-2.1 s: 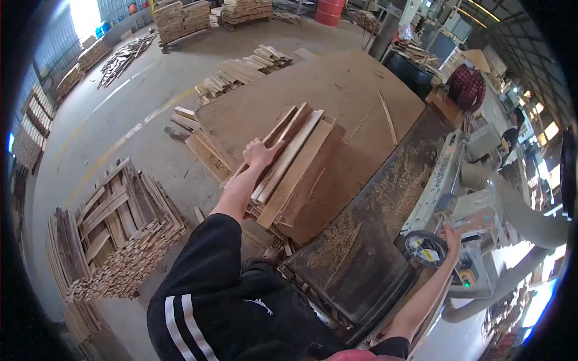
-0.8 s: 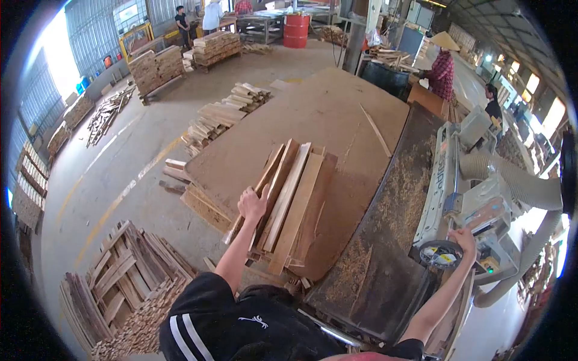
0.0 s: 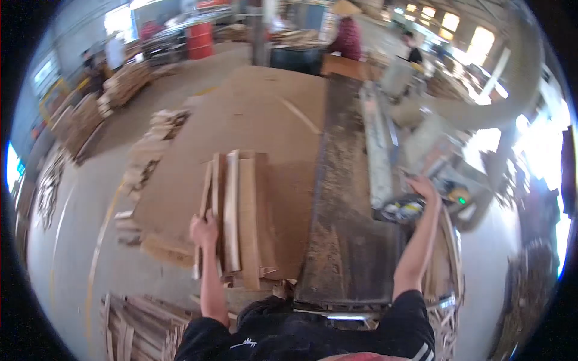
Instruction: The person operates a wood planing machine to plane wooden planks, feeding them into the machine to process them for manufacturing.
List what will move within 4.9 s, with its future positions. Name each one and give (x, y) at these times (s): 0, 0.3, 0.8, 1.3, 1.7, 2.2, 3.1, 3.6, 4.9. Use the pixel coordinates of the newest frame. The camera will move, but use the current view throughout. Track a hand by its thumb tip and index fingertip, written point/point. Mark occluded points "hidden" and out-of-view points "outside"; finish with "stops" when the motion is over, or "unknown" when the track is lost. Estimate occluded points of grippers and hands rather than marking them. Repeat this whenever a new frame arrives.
dark brown narrow plank: (204, 212) (205, 214) (203, 214) (204, 213) (203, 213) (203, 215) (203, 215) (204, 216) (333, 245)
left hand: (211, 211)/(201, 219) (206, 213)/(198, 217) (206, 214)/(197, 217) (205, 214)/(198, 218) (205, 214)/(198, 218) (206, 213)/(198, 218) (205, 215)/(197, 218) (205, 213)/(199, 219) (329, 240)/(341, 231)
right hand: (407, 180)/(414, 189) (405, 180)/(410, 188) (405, 178)/(409, 189) (407, 178)/(408, 183) (410, 177)/(412, 186) (410, 179)/(412, 190) (410, 179)/(410, 190) (409, 180)/(413, 190) (389, 251)/(397, 230)

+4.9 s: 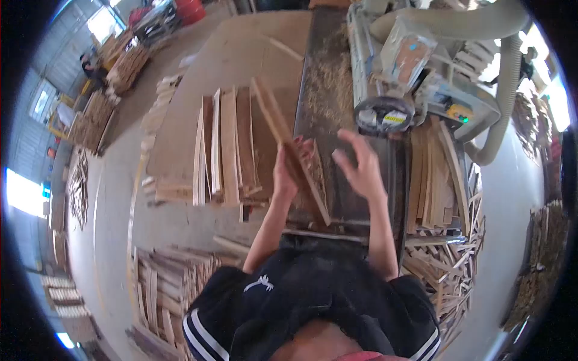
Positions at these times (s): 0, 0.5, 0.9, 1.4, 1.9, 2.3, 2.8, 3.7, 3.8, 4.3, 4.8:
dark brown narrow plank: (289, 152) (362, 198) (390, 206) (492, 242) hidden hidden hidden hidden hidden hidden hidden
light tan flat plank: (229, 147) (229, 147) (229, 147) (245, 155) (309, 165) (352, 168) (381, 169) (384, 146) (384, 143) (384, 142) hidden
tan narrow plank: hidden hidden hidden hidden (234, 138) (234, 138) (234, 138) (234, 138) (234, 138) (234, 138) (246, 136)
left hand: (281, 146)/(298, 138) (359, 195)/(357, 190) (277, 154)/(266, 145) (255, 164)/(237, 155) (311, 175)/(309, 159) (356, 186)/(351, 175) (379, 189)/(383, 190) (302, 153)/(303, 151) (278, 153)/(276, 152) (247, 169)/(233, 165) (263, 175)/(249, 165)
right hand: (338, 153)/(346, 129) (372, 233)/(367, 223) (412, 253)/(405, 246) (470, 262)/(468, 250) (466, 235)/(476, 235) (361, 218)/(376, 192) (372, 222)/(381, 203) (379, 171)/(381, 155) (379, 166)/(381, 149) (368, 160)/(376, 144) (354, 196)/(357, 179)

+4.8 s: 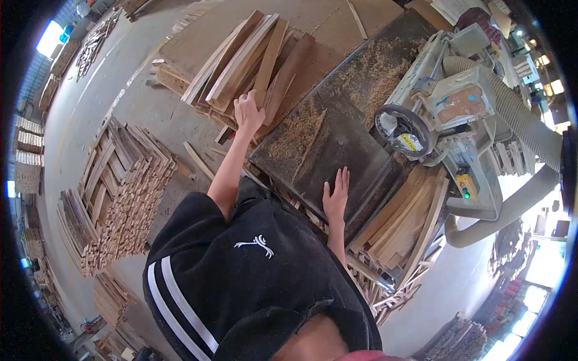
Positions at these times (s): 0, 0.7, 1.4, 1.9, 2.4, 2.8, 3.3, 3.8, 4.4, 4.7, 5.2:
tan narrow plank: (268, 65) (291, 119) (333, 152) (352, 178) (373, 182) (377, 170) (388, 154) (388, 155) hidden hidden hidden
reddish brown wide plank: (288, 77) (288, 77) (288, 77) (288, 77) (288, 77) (288, 77) (288, 77) (296, 68) (284, 120) (310, 130) (338, 168)
left hand: (259, 108)/(253, 92) (287, 142)/(300, 150) (322, 157)/(328, 167) (336, 208)/(340, 194) (360, 207)/(362, 195) (332, 150)/(331, 138) (282, 102)/(274, 85) (287, 95)/(277, 81) (280, 121)/(301, 126) (320, 157)/(316, 146) (333, 183)/(329, 183)
right hand: (327, 182)/(341, 169) (307, 166)/(323, 149) (320, 205)/(338, 195) (320, 225)/(339, 213) (330, 211)/(347, 202) (353, 187)/(362, 178) (373, 158)/(379, 152) (368, 177)/(369, 170) (300, 189)/(312, 171) (305, 190)/(324, 174) (318, 225)/(337, 215)

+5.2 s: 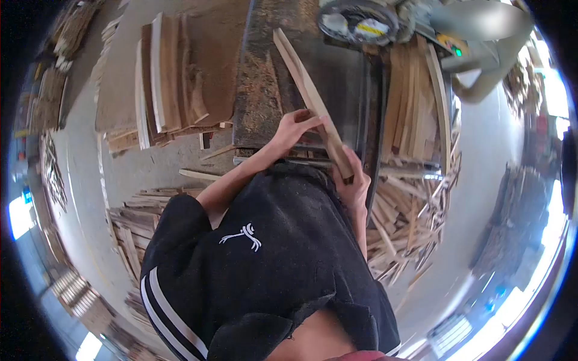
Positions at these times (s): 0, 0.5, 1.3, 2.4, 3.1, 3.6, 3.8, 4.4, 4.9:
reddish brown wide plank: (312, 104) (331, 108) (355, 99) (353, 64) hidden hidden hidden hidden hidden
tan plank with pale edge: (169, 74) (169, 74) (169, 74) (166, 66) (257, 74) (277, 83) (298, 88) (345, 113) (355, 108)
left hand: (321, 116)/(318, 117) (321, 117)/(325, 122) (329, 90)/(345, 99) (167, 83)/(162, 82) (261, 87)/(252, 90) (274, 80)/(278, 85) (291, 89)/(309, 92) (347, 137)/(348, 134) (340, 119)/(348, 120)
right hand: (335, 165)/(346, 145) (337, 171)/(331, 171) (346, 145)/(331, 155) (353, 74)/(340, 82) (289, 126)/(303, 106) (310, 138)/(314, 119) (318, 164)/(326, 145) (344, 177)/(333, 177) (348, 162)/(336, 170)

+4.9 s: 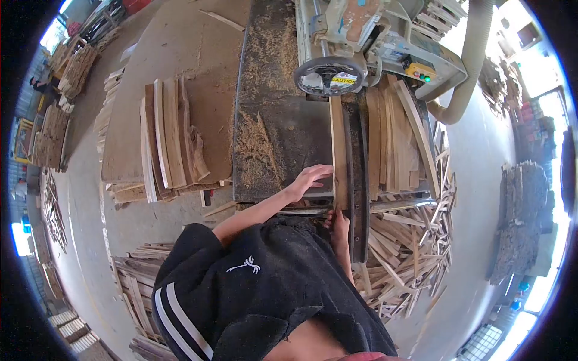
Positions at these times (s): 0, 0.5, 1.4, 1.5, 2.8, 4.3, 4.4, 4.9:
tan plank with pale edge: (340, 155) (337, 148) (336, 136) (336, 137) (336, 134) hidden hidden hidden
pale white-edged plank: (161, 134) (161, 134) (161, 134) (161, 134) (161, 134) (274, 151) (288, 154) (339, 164)
left hand: (325, 167)/(333, 167) (310, 161)/(318, 160) (271, 140)/(275, 138) (255, 136)/(257, 134) (184, 157)/(174, 152) (257, 141)/(266, 136) (275, 146)/(281, 139) (331, 163)/(339, 165)
right hand: (340, 205)/(329, 214) (339, 187)/(329, 194) (338, 166)/(331, 177) (340, 166)/(331, 178) (340, 161)/(327, 168) (311, 211)/(306, 197) (321, 218)/(320, 203) (340, 222)/(332, 221)

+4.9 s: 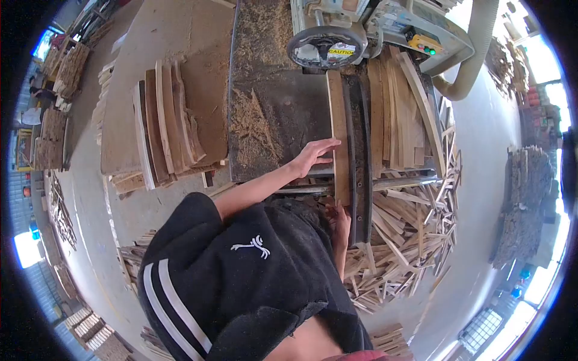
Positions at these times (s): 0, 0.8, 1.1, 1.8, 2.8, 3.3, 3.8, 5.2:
pale white-edged plank: (340, 140) (336, 113) (336, 112) (334, 98) hidden hidden hidden hidden
brown wavy-edged plank: (183, 113) (183, 113) (183, 113) (188, 115) (257, 132) (308, 143) (341, 137) (339, 106)
light tan thick plank: (167, 117) (167, 117) (167, 117) (167, 117) (167, 117) (167, 117) (167, 117) (172, 105)
left hand: (330, 139)/(339, 141) (217, 100)/(216, 102) (191, 131)/(172, 134) (203, 141)/(186, 136) (244, 132)/(259, 133) (305, 142)/(314, 149) (336, 148)/(342, 147) (183, 132)/(176, 134)
right hand: (342, 201)/(334, 200) (339, 144)/(330, 153) (339, 141)/(330, 153) (331, 120)/(321, 121) (288, 173)/(291, 159) (327, 205)/(332, 194) (347, 196)/(328, 200) (342, 137)/(330, 150)

